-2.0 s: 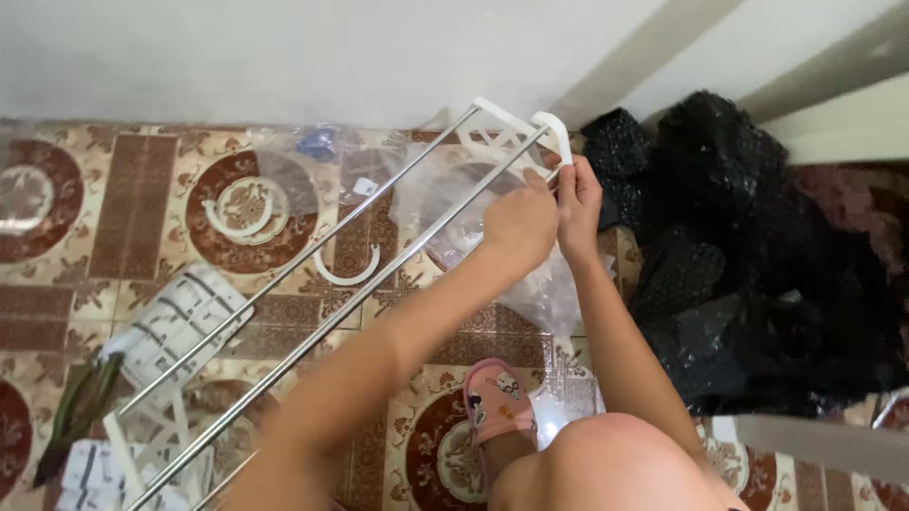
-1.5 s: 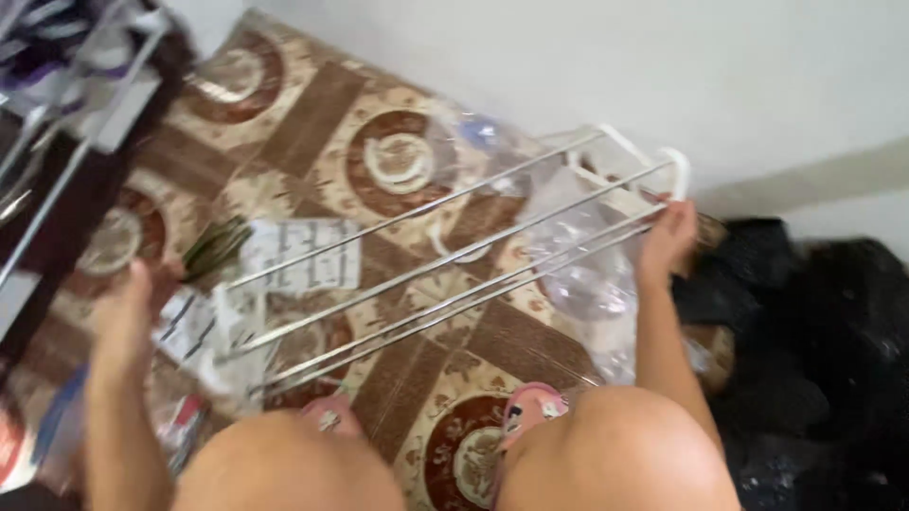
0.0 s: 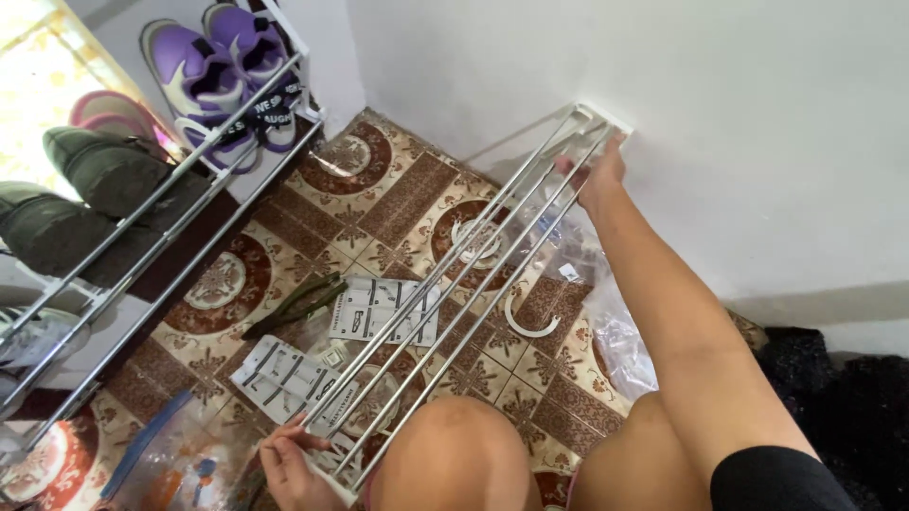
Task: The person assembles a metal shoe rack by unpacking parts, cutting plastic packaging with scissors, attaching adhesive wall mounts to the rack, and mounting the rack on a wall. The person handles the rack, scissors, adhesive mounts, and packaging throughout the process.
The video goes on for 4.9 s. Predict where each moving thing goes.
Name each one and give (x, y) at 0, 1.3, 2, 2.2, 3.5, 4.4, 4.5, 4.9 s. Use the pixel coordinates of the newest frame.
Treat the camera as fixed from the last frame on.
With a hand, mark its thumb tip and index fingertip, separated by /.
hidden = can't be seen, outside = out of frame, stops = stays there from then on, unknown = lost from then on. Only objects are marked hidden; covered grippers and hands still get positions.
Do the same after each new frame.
metal rod rack with white end brackets: (457, 291) (451, 289) (461, 303) (479, 308) (550, 315) (560, 320) (562, 320) (542, 283)
left hand: (278, 440)/(296, 431) (250, 392)/(263, 384) (227, 364)/(255, 353) (241, 355)/(264, 344) (362, 272)/(330, 241) (371, 259)/(377, 253) (379, 269)/(380, 257) (343, 304)/(329, 285)
right hand: (615, 130)/(593, 141) (618, 161)/(624, 170) (662, 228)/(682, 211) (690, 240)/(713, 225) (736, 384)/(761, 371) (746, 376)/(759, 367) (748, 371)/(760, 363) (717, 325)/(718, 313)

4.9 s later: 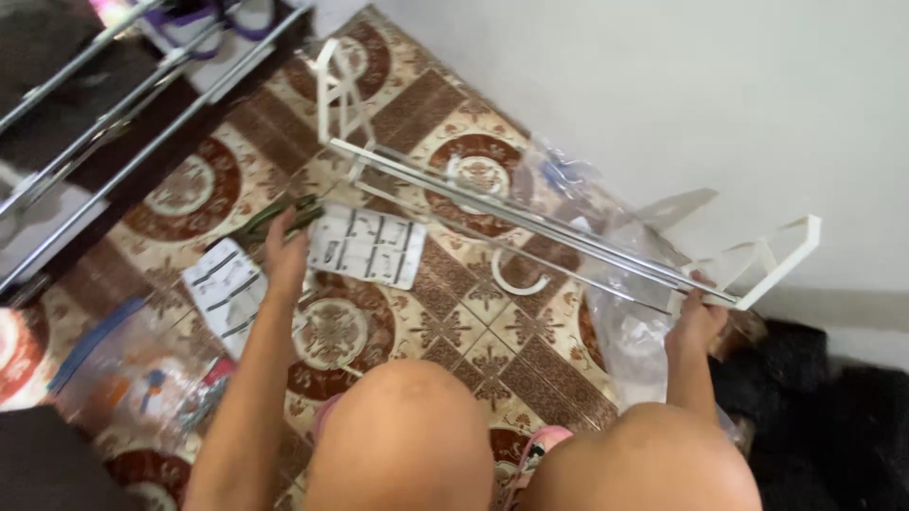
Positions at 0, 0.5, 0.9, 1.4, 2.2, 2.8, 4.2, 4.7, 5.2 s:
metal rod rack with white end brackets: (518, 224) (486, 220) stops
clear square adhesive wall mount: hidden (302, 290) (302, 289) (321, 299) (486, 215) (586, 194) (585, 206) stops
left hand: (307, 230)/(293, 208) (311, 297)/(282, 283) (310, 301)/(283, 285) (328, 309)/(324, 298) (478, 225)/(477, 208) (563, 177)/(565, 180) (574, 203)/(593, 173) (593, 228)/(600, 176) (593, 237)/(607, 186)
right hand: (693, 287)/(697, 274) (659, 276)/(691, 264) (652, 310)/(701, 300) (544, 314)/(555, 298) (498, 223)/(477, 212) (614, 207)/(621, 190) (640, 205)/(648, 180) (611, 212)/(620, 185) (603, 221)/(616, 200)

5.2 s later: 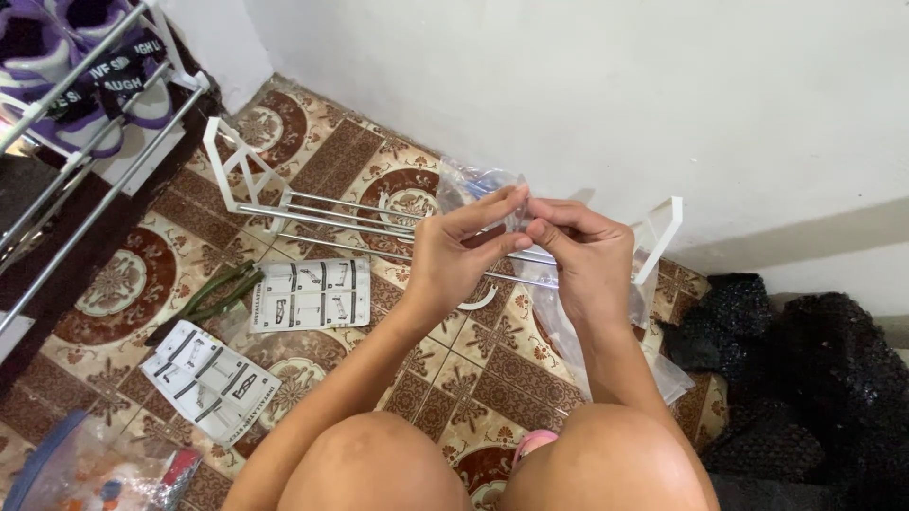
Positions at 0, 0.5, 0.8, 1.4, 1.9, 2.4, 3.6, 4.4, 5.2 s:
left hand: (524, 241)/(524, 194) (526, 242)/(526, 195) (524, 242)/(524, 194) (524, 242)/(525, 197) (520, 233)/(516, 189) (523, 234)/(520, 195) (525, 241)/(523, 207) (525, 240)/(524, 203) (523, 237)/(499, 171)
right hand: (532, 225)/(538, 204) (531, 227)/(537, 209) (532, 227)/(537, 210) (531, 226)/(535, 207) (531, 221)/(530, 203) (535, 219)/(534, 205) (552, 218)/(547, 209) (545, 217)/(540, 207) (541, 215)/(526, 221)

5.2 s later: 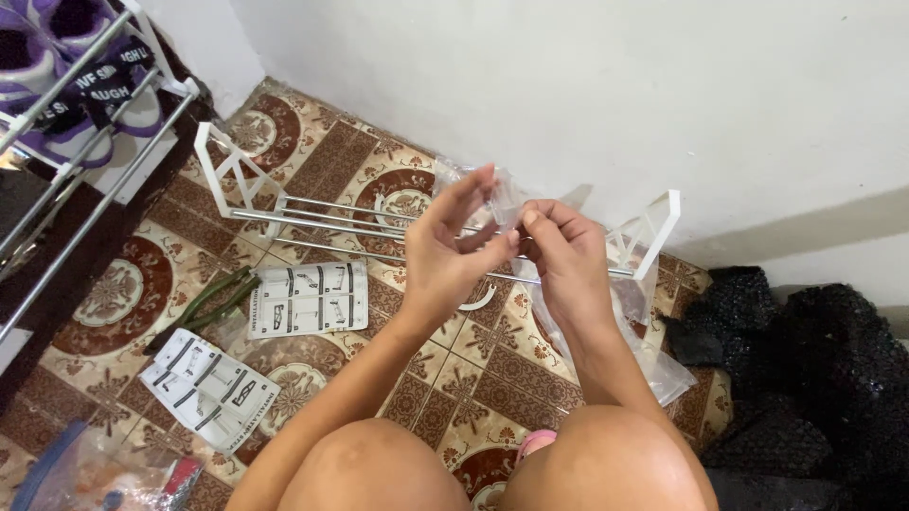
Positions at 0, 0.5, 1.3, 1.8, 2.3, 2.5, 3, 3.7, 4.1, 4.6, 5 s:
clear square adhesive wall mount: (501, 203) (497, 209) (419, 192) (373, 242) (361, 270) (366, 270) (354, 264) (367, 264) (366, 257) (356, 239) (362, 231)
small clear plastic bag: (460, 179) (460, 179) (460, 179) (460, 179) (460, 179) (460, 179) (460, 179) (460, 179) (460, 179) (479, 215) (491, 205)
left hand: (513, 234)/(488, 169) (507, 238)/(491, 184) (393, 181)/(394, 166) (357, 246)/(336, 204) (355, 255)/(321, 201) (356, 259)/(319, 199) (318, 276)/(324, 257) (352, 275)/(354, 274) (348, 271)/(349, 271) (295, 263)/(341, 261) (293, 252)/(336, 253)
right hand: (532, 211)/(517, 218) (526, 219)/(516, 225) (560, 217)/(551, 226) (467, 342)/(470, 333) (423, 288)/(418, 292) (380, 241)/(387, 271) (364, 242)/(373, 245) (386, 246)/(388, 247) (407, 222)/(399, 214) (459, 192)/(441, 198) (466, 232)/(464, 222)

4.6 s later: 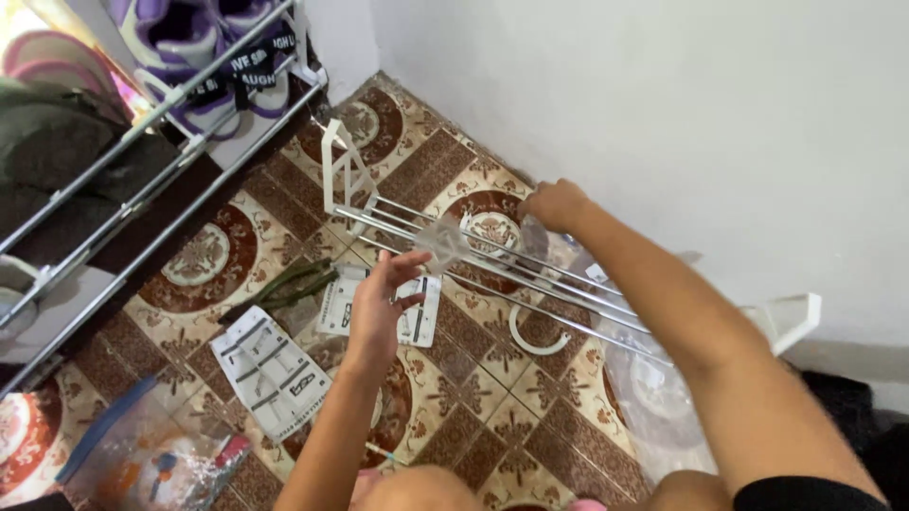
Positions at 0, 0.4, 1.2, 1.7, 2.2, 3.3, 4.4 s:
clear square adhesive wall mount: (443, 244) (453, 238) (468, 240) (478, 243) (480, 247) (759, 235) (788, 269)
blue-handled scissors: hidden hidden (545, 220) (540, 235) (533, 232) (790, 348) (776, 358)
small clear plastic bag: (568, 248) (580, 241) (624, 277) (624, 277) (624, 277) (624, 277) hidden
left hand: (381, 254)/(422, 262) (384, 243)/(422, 254) (399, 245)/(438, 255) (414, 245)/(452, 256) (422, 248)/(452, 257) (737, 248)/(715, 230) (771, 278)/(750, 262)
right hand: (540, 216)/(519, 217) (534, 256)/(533, 246) (559, 234)/(564, 221) (554, 238)/(567, 224) (532, 255)/(545, 246) (751, 406)/(710, 376) (775, 431)/(705, 400)

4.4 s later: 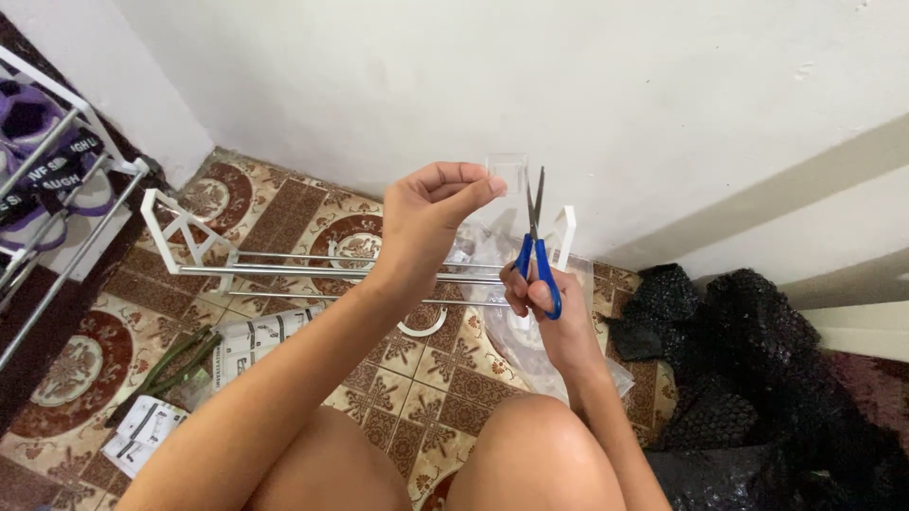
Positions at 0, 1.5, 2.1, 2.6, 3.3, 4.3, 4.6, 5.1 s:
clear square adhesive wall mount: (506, 176) (513, 178) (509, 174) (507, 172) (476, 147) (515, 171) (514, 171) (528, 191)
left hand: (494, 186)/(487, 181) (497, 185)/(489, 183) (494, 184)/(486, 181) (495, 185)/(487, 182) (470, 159)/(465, 152) (505, 184)/(494, 178) (502, 181)/(492, 177) (517, 201)/(502, 200)
right hand: (542, 290)/(523, 296) (536, 286)/(520, 293) (528, 283)/(520, 297) (525, 283)/(521, 298) (536, 293)/(525, 306) (549, 297)/(519, 297) (547, 299)/(520, 298) (554, 290)/(530, 295)

